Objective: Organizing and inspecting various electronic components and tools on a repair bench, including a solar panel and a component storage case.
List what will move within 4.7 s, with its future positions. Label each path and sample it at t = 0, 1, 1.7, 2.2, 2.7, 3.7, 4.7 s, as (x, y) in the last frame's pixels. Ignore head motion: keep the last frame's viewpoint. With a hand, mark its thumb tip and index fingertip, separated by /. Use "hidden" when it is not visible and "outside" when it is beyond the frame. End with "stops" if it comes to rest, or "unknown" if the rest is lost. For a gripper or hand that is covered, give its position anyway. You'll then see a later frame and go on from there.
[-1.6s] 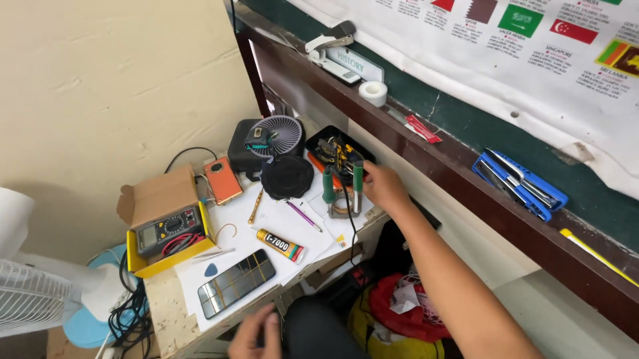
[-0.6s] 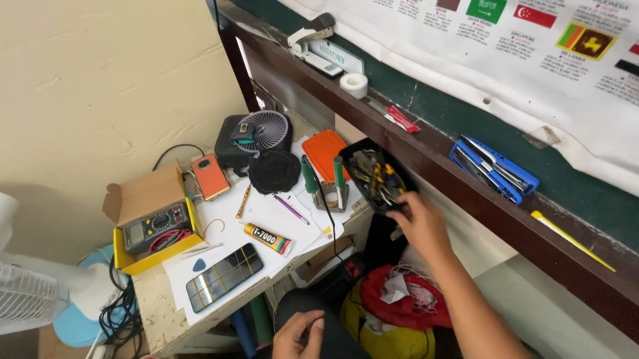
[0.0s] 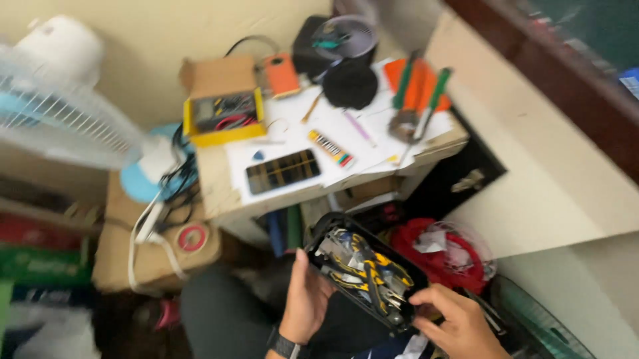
black plastic tool container: (363, 271) (301, 313) (296, 317) (302, 317) (287, 321) stops
yellow and black pliers: (373, 271) (294, 304) (317, 282) (301, 307) (302, 301) (270, 338) (275, 327)
yellow and black pliers: hidden (287, 332) (281, 331) (282, 335) (266, 338) (212, 354) (208, 344)
left hand: (304, 251)/(336, 237) (246, 332)/(236, 306) (248, 339)/(246, 332) (270, 343)/(273, 336) (241, 346)/(246, 329) outside/(217, 321) (238, 342)/(217, 317)
right hand: (417, 317)/(415, 303) (312, 332)/(314, 310) (326, 303)/(325, 300) (317, 319)/(297, 308) (298, 313)/(292, 302) outside/(278, 358) (312, 318)/(297, 306)

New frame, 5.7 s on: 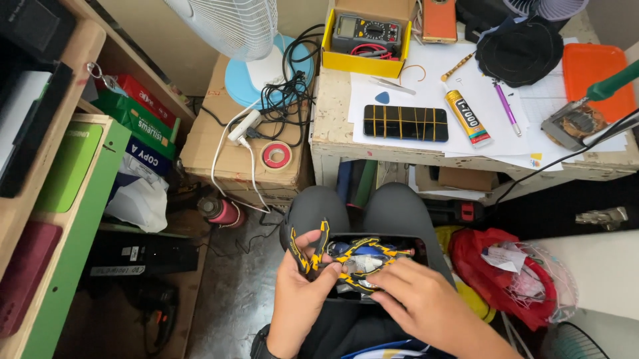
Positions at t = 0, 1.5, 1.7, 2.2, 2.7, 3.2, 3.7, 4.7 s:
yellow and black pliers: (359, 265) (360, 266) (364, 267) (367, 267) (373, 273) (370, 275) (363, 268) hidden
yellow and black pliers: (310, 253) (328, 257) (334, 271) (339, 268) (363, 261) (365, 262) (334, 243) (366, 261)
left hand: (337, 265)/(321, 234) (335, 262)/(335, 244) (332, 289)/(339, 254) (318, 285)/(339, 253) (340, 276)/(355, 248) (341, 280)/(357, 252) (341, 250)/(346, 237) (361, 284)/(374, 232)
right hand: (373, 296)/(369, 282) (379, 298)/(376, 297) (382, 299)/(379, 297) (389, 293)/(378, 293) (390, 270)/(388, 251) (385, 269)/(380, 246) (383, 265)/(382, 240) (380, 286)/(369, 245)

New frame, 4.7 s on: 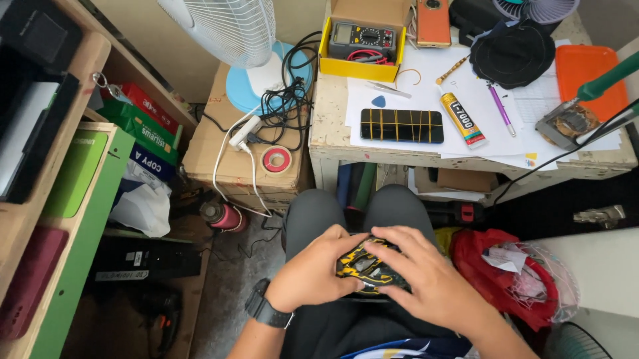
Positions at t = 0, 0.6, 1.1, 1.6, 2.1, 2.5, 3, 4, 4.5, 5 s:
black plastic tool container: (367, 267) (365, 269) (360, 268) (366, 269) (366, 269) (366, 269) (366, 269) (356, 267) (360, 267) (381, 261)
yellow and black pliers: hidden (360, 276) (360, 276) (360, 276) (360, 276) (367, 258) (369, 262) (353, 270) stops
yellow and black pliers: (363, 262) (355, 260) (353, 261) (356, 259) (367, 226) (397, 228) (395, 244) (348, 260) (352, 259) (372, 257)
left hand: (360, 285)/(371, 234) (326, 259)/(330, 237) (337, 264)/(335, 256) (339, 265)/(340, 256) (354, 252)/(359, 244) (364, 278)/(365, 262) (364, 279)/(376, 277) (320, 251)/(329, 239) (331, 254)/(333, 231) (379, 280)/(363, 226)
right hand: (378, 287)/(366, 246) (378, 284)/(371, 248) (377, 285)/(376, 272) (382, 284)/(383, 278) (389, 242)/(380, 227) (412, 236)/(402, 218) (397, 263)/(395, 227) (363, 275)/(362, 242) (370, 264)/(368, 247) (411, 234)/(407, 223)

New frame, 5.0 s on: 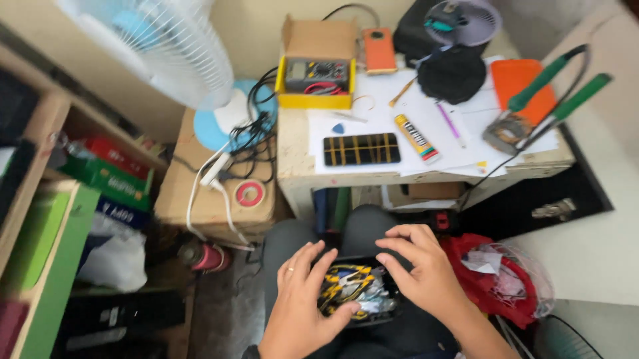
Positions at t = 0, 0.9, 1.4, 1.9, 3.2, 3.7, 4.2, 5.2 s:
purple craft knife: (449, 123) (451, 131) (323, 241) (375, 228) (384, 265) (443, 169) (494, 131) (462, 124)
left hand: (357, 303)/(336, 251) (354, 270)/(350, 256) (327, 258)/(339, 256) (401, 253)/(413, 219) (423, 242)/(435, 236) unknown
right hand: (383, 253)/(378, 242) (452, 180)/(462, 155) (339, 260)/(326, 250) (388, 241)/(376, 229) (314, 246)/(306, 251) (450, 201)/(439, 201) (465, 163)/(464, 158) (453, 142)/(449, 133)

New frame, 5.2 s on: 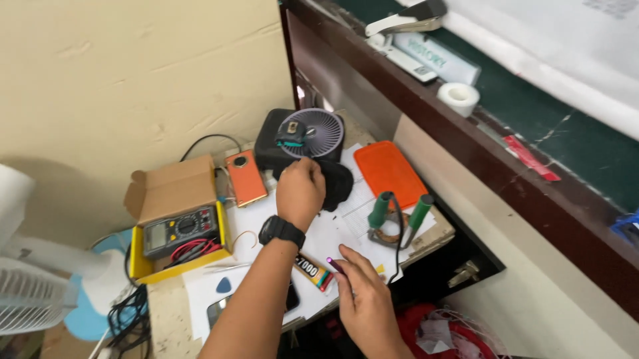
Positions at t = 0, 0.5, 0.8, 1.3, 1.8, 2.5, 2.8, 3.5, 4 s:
purple craft knife: (335, 266) (330, 264) (323, 262) (320, 255) (305, 231) (314, 231) (317, 234) (330, 323) outside
round black and blue cloth: (329, 183) (323, 159) (291, 144) (275, 164) (250, 146) (262, 168) stops
left hand: (316, 173)/(318, 176) (323, 176)/(327, 177) (283, 142)/(281, 141) (279, 170)/(270, 150) (238, 153)/(236, 147) (318, 190)/(317, 195) (328, 191)/(327, 195) outside outside
right hand: (340, 275)/(334, 261) (335, 274)/(330, 259) (330, 272)/(325, 258) (327, 263)/(321, 250) (310, 248)/(308, 233) (324, 246)/(320, 232) (326, 248)/(322, 233) (326, 331)/(322, 304) outside

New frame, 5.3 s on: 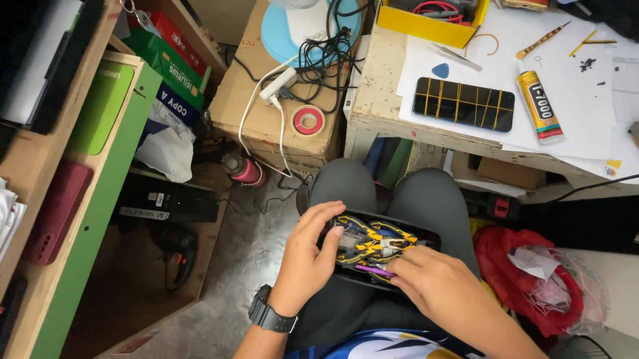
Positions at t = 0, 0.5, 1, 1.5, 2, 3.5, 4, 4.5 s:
black plastic tool container: (379, 249) (378, 252) (366, 253) (369, 253) (365, 251) (385, 246) (397, 247) (404, 247)
yellow and black pliers: (367, 249) (367, 251) (365, 249) (370, 252) (371, 253) (395, 257) (408, 260) (414, 259)
yellow and black pliers: (377, 237) (377, 239) (373, 238) (380, 241) (382, 239) (407, 243) (422, 248) (426, 248)
purple craft knife: (375, 270) (366, 277) (363, 273) (393, 268) (376, 267) (408, 223) (416, 227) (420, 230)
left hand: (338, 227)/(345, 208) (336, 225)/(343, 208) (339, 226)/(338, 204) (348, 234)/(341, 211) (351, 237)/(355, 225) (351, 221)/(355, 196) (403, 233)/(393, 204) (401, 225)/(399, 213)
right hand: (390, 281)/(387, 272) (396, 281)/(388, 273) (396, 287)/(388, 278) (431, 282)/(421, 270) (403, 283)/(397, 276) (451, 232)/(430, 219) (462, 237)/(442, 223) (464, 240)/(449, 224)

